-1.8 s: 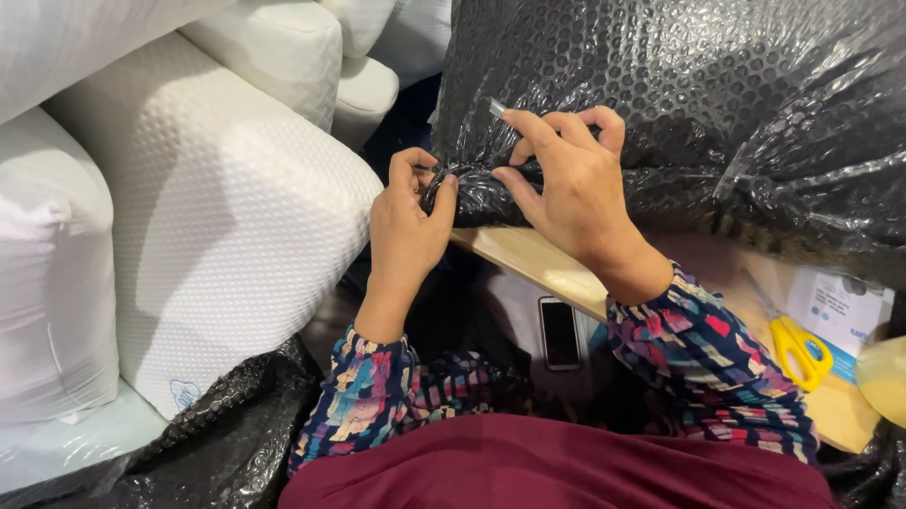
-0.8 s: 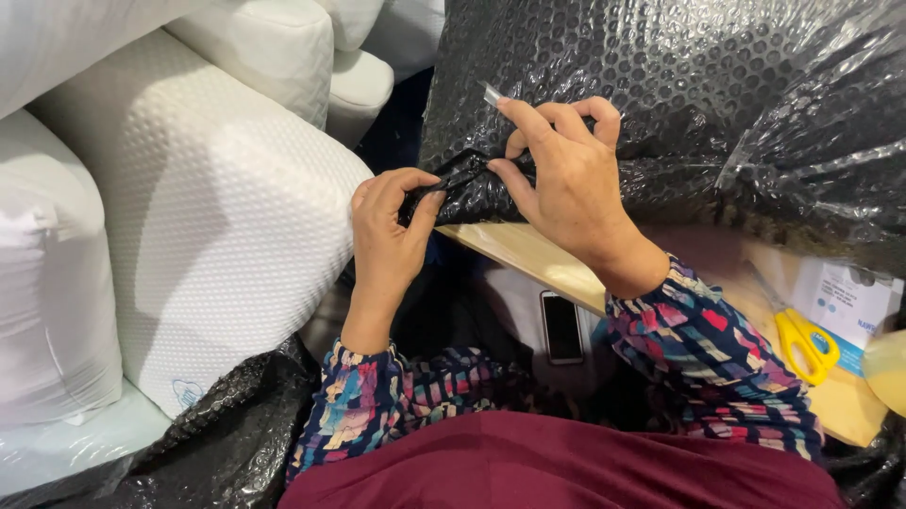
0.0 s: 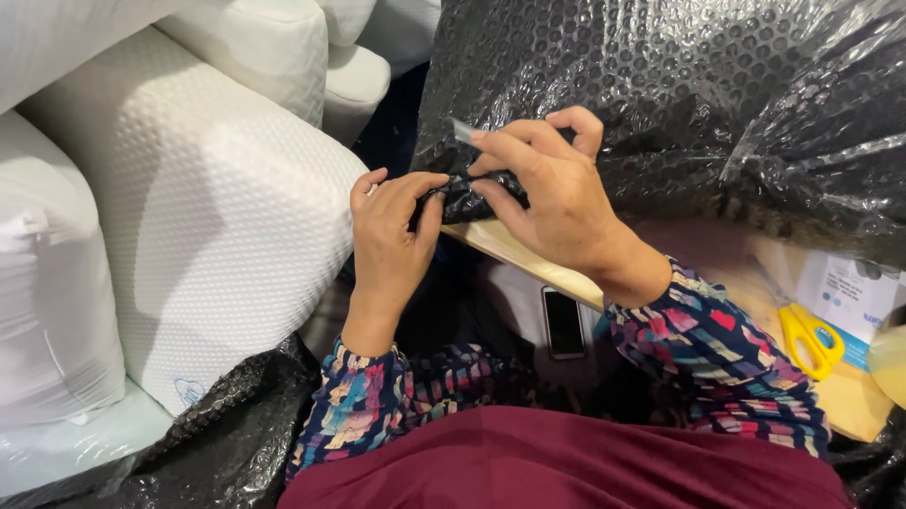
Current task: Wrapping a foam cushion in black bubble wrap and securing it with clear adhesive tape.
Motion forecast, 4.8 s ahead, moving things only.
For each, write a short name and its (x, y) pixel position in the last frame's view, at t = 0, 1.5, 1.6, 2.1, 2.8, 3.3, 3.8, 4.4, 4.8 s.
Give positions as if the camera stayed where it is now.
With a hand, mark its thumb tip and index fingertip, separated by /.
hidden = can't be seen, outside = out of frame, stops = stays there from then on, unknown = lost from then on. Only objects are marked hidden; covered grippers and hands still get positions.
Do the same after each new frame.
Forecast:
cushion wrapped in black bubble wrap: (671, 110) (668, 102) (670, 102) (670, 102) (692, 102) (688, 100) (692, 98) (676, 97) (672, 96)
strip of clear tape: (464, 131) (456, 204) (457, 200) (458, 229) (498, 92) (525, 84) (483, 72) (404, 69) (397, 69)
strip of clear tape: hidden hidden hidden hidden (502, 116) (496, 134) (459, 171) (439, 168) (437, 170)
left hand: (435, 192)/(445, 182) (433, 186)/(435, 186) (435, 189)/(435, 188) (425, 171)/(426, 174) (425, 162)/(430, 164) (438, 163)/(421, 175) (432, 157)/(426, 171) stops
right hand: (477, 169)/(478, 138) (476, 196)/(467, 205) (470, 196)/(466, 200) (475, 240)/(468, 241) (505, 151)/(511, 118) (509, 153)/(539, 90) (478, 165)/(502, 85) (460, 156)/(415, 75) (460, 148)/(403, 76)

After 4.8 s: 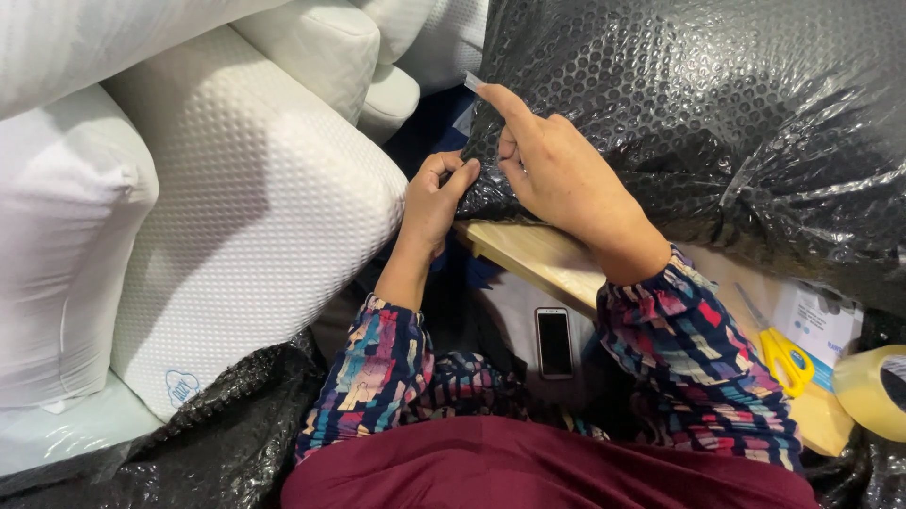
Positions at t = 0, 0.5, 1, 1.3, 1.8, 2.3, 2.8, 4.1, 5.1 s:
cushion wrapped in black bubble wrap: (697, 127) (697, 130) (697, 131) (700, 129) (702, 129) (713, 129) (718, 133) (702, 129) (707, 129)
strip of clear tape: (473, 82) (483, 83) (517, 58) (520, 54) (522, 57) (534, 63) (569, 106) (484, 162) hidden
strip of clear tape: (491, 173) (492, 174) (494, 167) (494, 154) stops
left hand: (476, 163)/(469, 177) (475, 165)/(470, 175) (474, 166)/(468, 170) (475, 165)/(469, 174) (474, 169)/(444, 168) (470, 171)/(451, 165) stops
right hand: (514, 155)/(478, 88) (508, 170)/(492, 94) (511, 157)/(521, 66) (520, 151)/(527, 65) (510, 156)/(528, 69) (539, 143)/(546, 75) (564, 164)/(577, 111) (497, 168)/(491, 163) (501, 157)/(503, 137)

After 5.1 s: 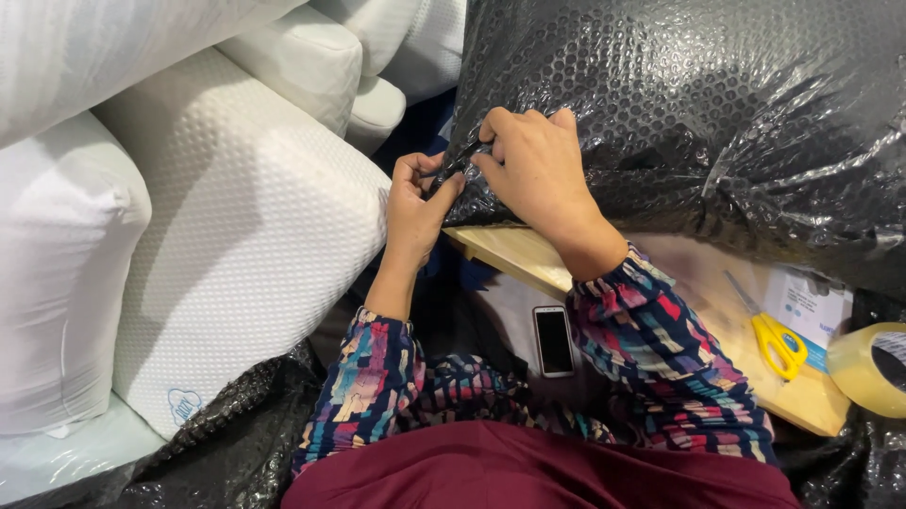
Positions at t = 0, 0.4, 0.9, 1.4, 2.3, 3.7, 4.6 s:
cushion wrapped in black bubble wrap: (682, 124) (681, 124) (699, 121) (753, 131) (796, 127) (787, 123) (799, 106)
left hand: (465, 176)/(436, 166) (465, 176)/(438, 167) (456, 171)/(439, 167) (550, 217)/(547, 171) (593, 195)/(589, 159) (727, 157)/(724, 154) (769, 208)/(793, 169)
right hand: (486, 162)/(486, 143) (490, 161)/(485, 139) (519, 166)/(517, 154) (564, 174)/(565, 176) (747, 175)/(744, 173) outside/(886, 200) (837, 198)/(854, 185)

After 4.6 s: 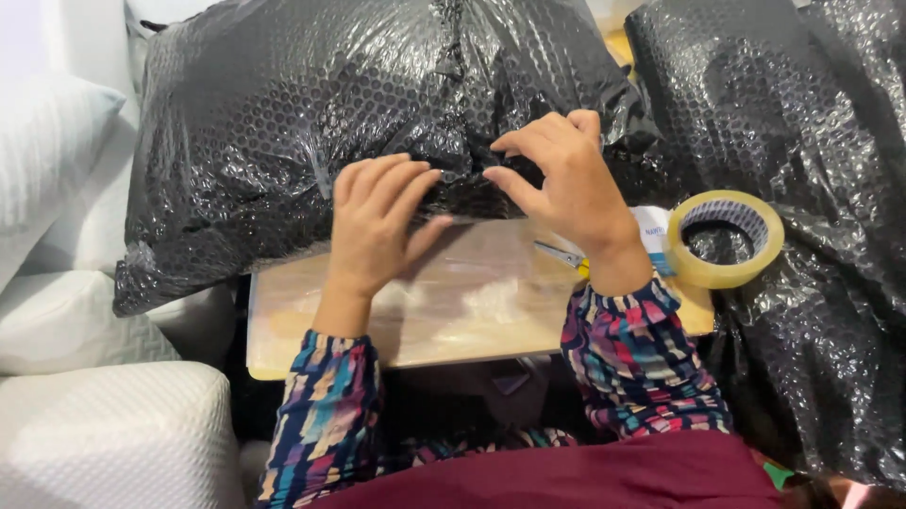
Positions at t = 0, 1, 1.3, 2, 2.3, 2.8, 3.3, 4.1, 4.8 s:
cushion wrapped in black bubble wrap: (382, 127) (349, 123) (343, 128) (347, 128) stops
strip of clear tape: hidden hidden (496, 194) (501, 160) (500, 151) (498, 155) hidden hidden hidden
left hand: (448, 212)/(434, 171) (482, 195)/(465, 176) (483, 197)/(463, 171) (450, 184)/(432, 166) (453, 182)/(441, 160) (462, 172)/(459, 163) (457, 168)/(453, 169) (451, 180)/(451, 173) (454, 176)/(455, 170)
right hand: (486, 172)/(492, 151) (489, 166)/(494, 164) (490, 178)/(495, 178) (509, 147)/(509, 152) (505, 141)/(509, 147) (502, 141)/(508, 140) (481, 166)/(472, 130) (484, 165)/(473, 141) (484, 169)/(478, 124)

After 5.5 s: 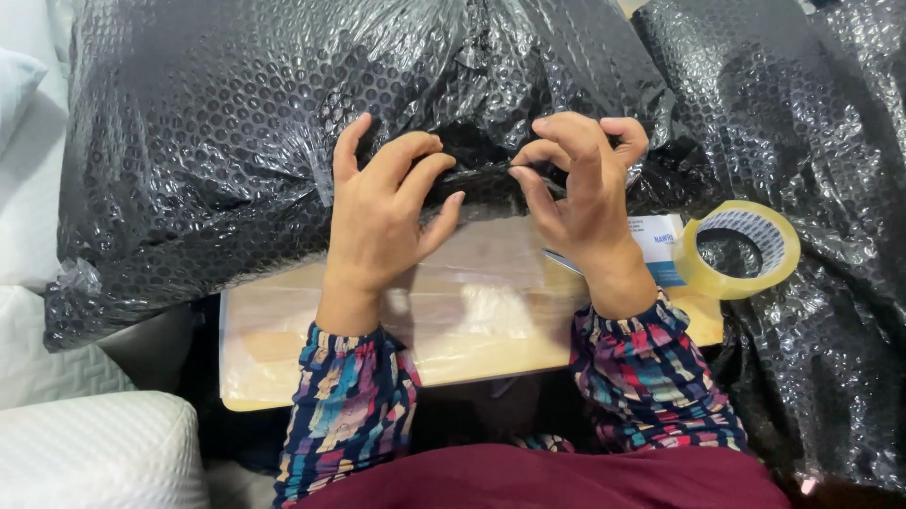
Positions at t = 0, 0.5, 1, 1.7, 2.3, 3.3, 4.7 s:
strip of clear tape: hidden hidden hidden hidden hidden (547, 200) (593, 70)
left hand: (464, 188)/(453, 156) (479, 201)/(467, 172) (479, 192)/(481, 165) (469, 171)/(471, 163) (479, 165)/(492, 160) (483, 174)/(495, 161) (475, 179)/(498, 167)
right hand: (519, 162)/(537, 128) (520, 167)/(540, 142) (521, 164)/(536, 137) (517, 153)/(553, 109) (552, 140)/(555, 114) (555, 177)/(561, 184) (581, 152)/(615, 87)

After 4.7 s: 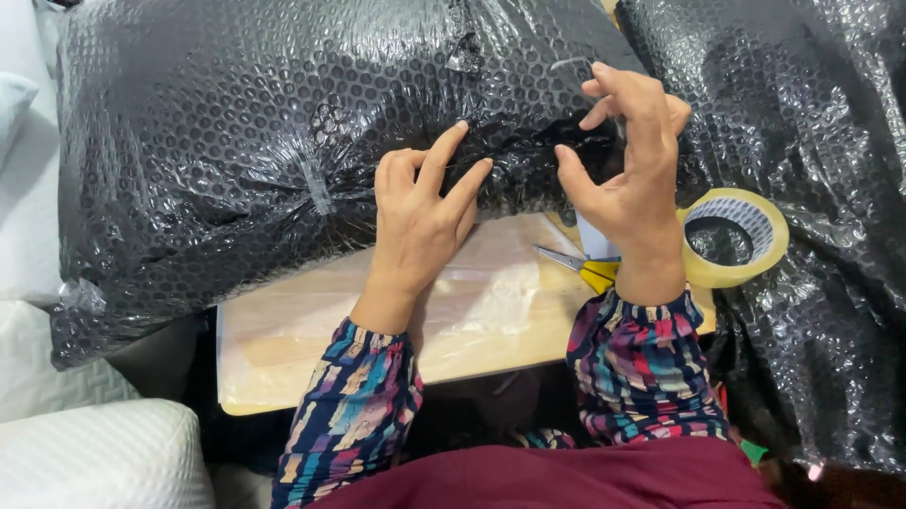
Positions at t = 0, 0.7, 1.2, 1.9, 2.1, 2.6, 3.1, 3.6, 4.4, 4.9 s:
cushion wrapped in black bubble wrap: (354, 127) (347, 128) (343, 129) (341, 131) (340, 132) (338, 134) (337, 135) (336, 134) (345, 133) (371, 138)
strip of clear tape: (571, 64) (484, 168) (483, 162) (483, 150) stops
left hand: (461, 177)/(484, 163) (466, 169)/(473, 147) (465, 164)/(460, 135) (470, 165)/(468, 159) (467, 168)/(476, 167) (466, 167)/(475, 174) (465, 170)/(476, 174) (466, 171)/(475, 176) (493, 185)/(469, 182) (498, 192)/(474, 187)
right hand: (563, 146)/(592, 80) (498, 165)/(501, 156) (498, 155)/(490, 152) (495, 153)/(491, 129) (495, 154)/(505, 113) (499, 153)/(517, 103) (501, 137)/(520, 95) (494, 129)/(522, 87) (676, 88)/(691, 84) (643, 119)/(643, 110)

